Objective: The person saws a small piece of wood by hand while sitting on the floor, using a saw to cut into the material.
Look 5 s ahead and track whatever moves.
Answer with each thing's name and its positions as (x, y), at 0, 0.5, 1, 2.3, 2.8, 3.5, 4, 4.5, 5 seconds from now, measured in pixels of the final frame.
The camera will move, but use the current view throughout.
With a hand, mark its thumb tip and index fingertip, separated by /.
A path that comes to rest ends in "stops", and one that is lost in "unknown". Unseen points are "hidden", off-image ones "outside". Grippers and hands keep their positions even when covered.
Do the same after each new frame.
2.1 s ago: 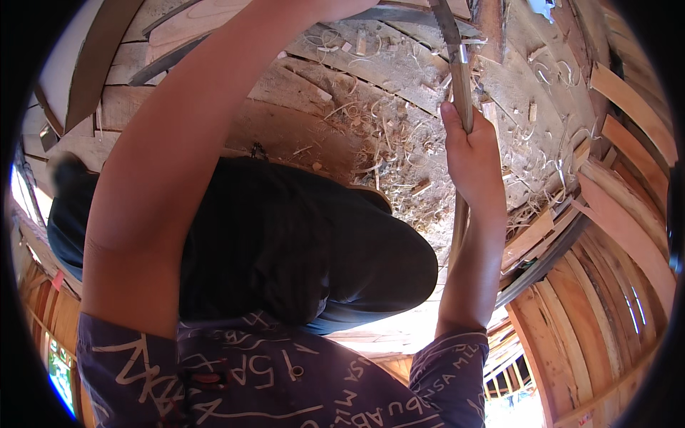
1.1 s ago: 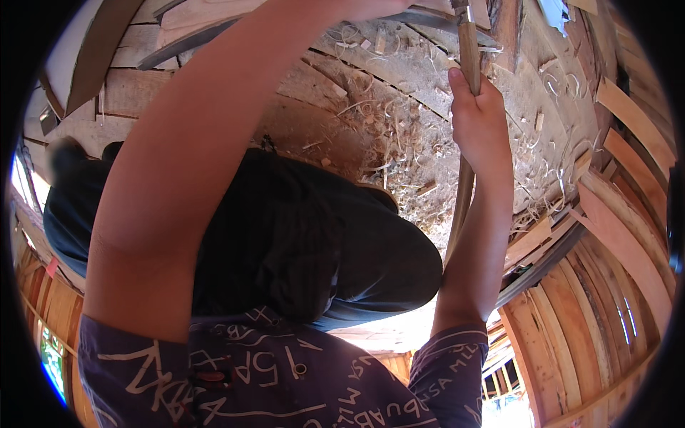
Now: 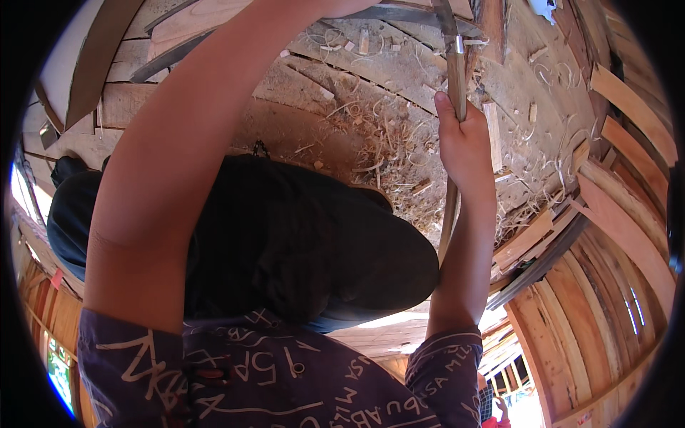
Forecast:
hand saw with long wooden handle: (455, 53) (457, 72) (460, 101) (425, 68) (402, 68) (428, 213) (403, 230) (405, 224) (431, 260)
small pale wooden block with notched end: hidden hidden hidden outside outside outside (189, 26) (137, 74) (154, 167)
left hand: outside outside outside outside outside (234, 19)/outside (156, 69)/outside (124, 157)/(238, 56) (146, 243)/(255, 161)
right hand: (439, 96)/(442, 125) (440, 111)/(441, 133) (446, 137)/(447, 166) (419, 108)/(419, 124) (406, 132)/(413, 131) (416, 240)/(427, 242) (397, 250)/(409, 258) (395, 247)/(413, 252) (403, 277)/(433, 267)

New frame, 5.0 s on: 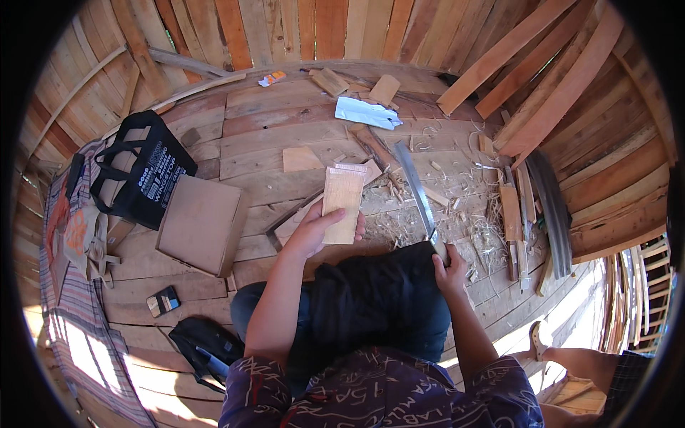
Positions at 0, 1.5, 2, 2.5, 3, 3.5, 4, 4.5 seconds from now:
hand saw with long wooden handle: (436, 240) (432, 223) (436, 226) (434, 237) (441, 246) (452, 256) (449, 256) (432, 255)
small pale wooden block with notched end: (342, 203) (358, 221) (357, 224) (354, 232) (362, 241) (373, 252) (375, 237) (366, 229)
left hand: (345, 210)/(355, 202) (358, 242)/(369, 214) (358, 250)/(370, 217) (356, 263)/(369, 221) (367, 270)/(376, 238) (376, 277)/(385, 254) (384, 256)/(374, 224) (374, 240)/(349, 201)
right hand: (433, 254)/(444, 245) (449, 242)/(452, 229) (450, 245)/(455, 232) (446, 256)/(451, 245) (448, 267)/(457, 248) (456, 275)/(465, 255) (452, 280)/(463, 263) (435, 280)/(447, 268)

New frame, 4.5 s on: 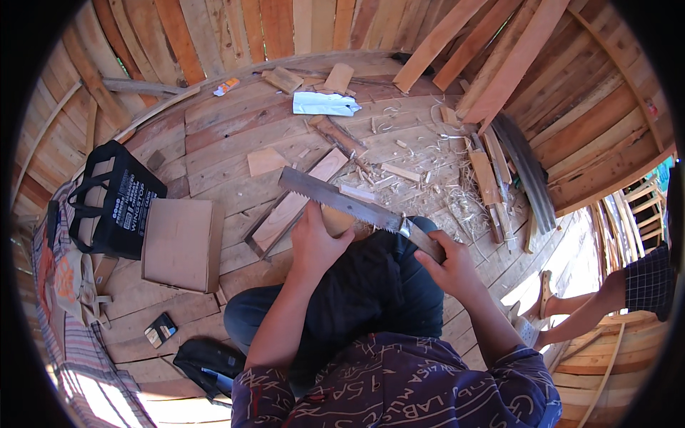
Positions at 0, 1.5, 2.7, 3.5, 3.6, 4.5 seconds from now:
hand saw with long wooden handle: (410, 230) (415, 229) (415, 231) (405, 254) (404, 256) (400, 228)
small pale wooden block with notched end: (339, 216) (342, 214) (351, 216) (308, 237) (307, 239) (335, 203)
left hand: (350, 226)/(318, 192) (348, 226)/(324, 199) (350, 230)/(338, 220) (346, 218)/(301, 223) (347, 219)/(301, 223) (344, 236)/(331, 203)
right hand: (418, 254)/(428, 240) (424, 250)/(430, 237) (418, 249)/(426, 230) (418, 266)/(434, 239) (419, 268)/(436, 240) (410, 248)/(421, 230)

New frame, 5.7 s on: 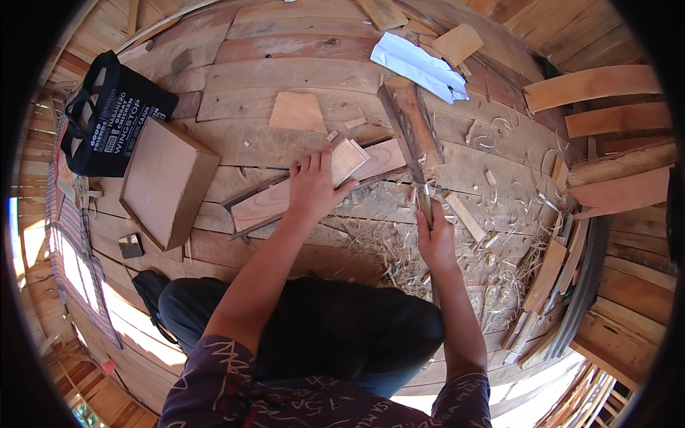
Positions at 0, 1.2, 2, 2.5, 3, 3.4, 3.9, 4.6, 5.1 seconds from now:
hand saw with long wooden handle: (423, 196) (416, 208) (416, 221) (410, 213) (386, 179) (396, 189) (390, 178) (393, 179) (408, 205)
left hand: (352, 181)/(328, 151) (346, 171)/(329, 144) (345, 170)/(327, 144) (345, 170)/(327, 141) (347, 174)/(330, 144) (348, 168)/(330, 139) stops
right hand: (419, 213)/(426, 200) (416, 226)/(418, 218) (416, 239)/(421, 234) (409, 228)/(415, 223) (388, 194)/(395, 190) (398, 211)/(405, 207) (393, 200)/(400, 195) (395, 199)/(402, 198) (408, 223)/(415, 219)

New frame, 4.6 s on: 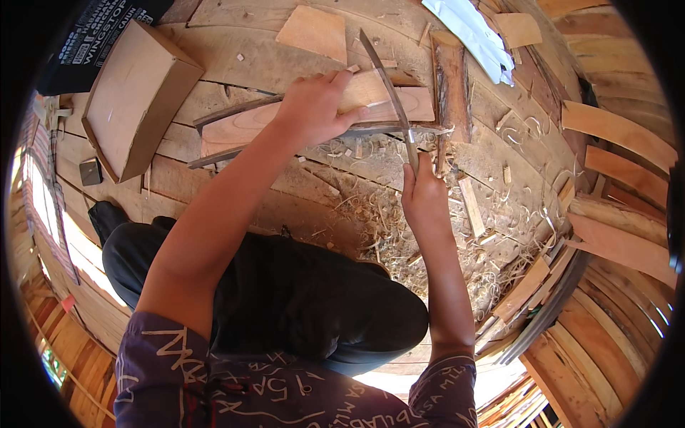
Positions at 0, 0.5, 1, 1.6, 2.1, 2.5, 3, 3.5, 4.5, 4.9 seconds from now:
hand saw with long wooden handle: (410, 141) (421, 177) (426, 207) (425, 197) (423, 173) (410, 154) (431, 208) (406, 141) (403, 146) (399, 134)
right hand: (406, 166)/(415, 166) (416, 198)/(425, 196) (421, 228)/(429, 223) (419, 218)/(426, 215) (417, 197)/(424, 196) (407, 177)/(416, 173) (421, 224)/(429, 223) (403, 166)/(413, 167) (401, 170)/(412, 169) (395, 161)/(407, 161)

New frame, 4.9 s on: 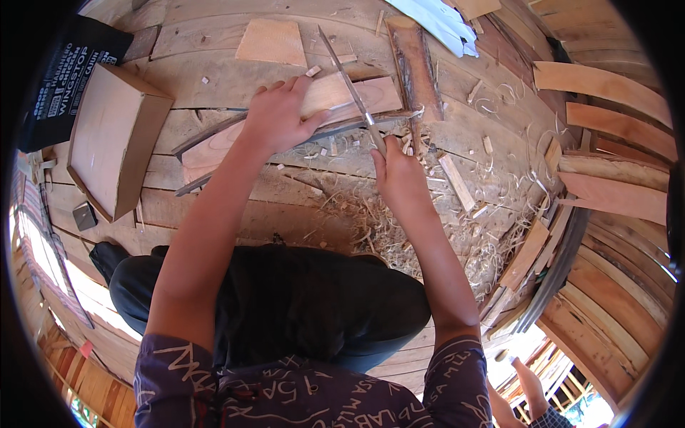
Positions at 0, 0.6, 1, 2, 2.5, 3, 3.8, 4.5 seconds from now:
hand saw with long wooden handle: (371, 125) (408, 194) (377, 134) (373, 128) (397, 165) (374, 140) (395, 176) (391, 185)
right hand: (373, 152)/(384, 150) (407, 214)/(415, 211) (378, 159)/(388, 157) (375, 153)/(385, 150) (395, 186)/(405, 185) (379, 164)/(389, 163) (393, 195)/(403, 192) (391, 207)/(401, 203)

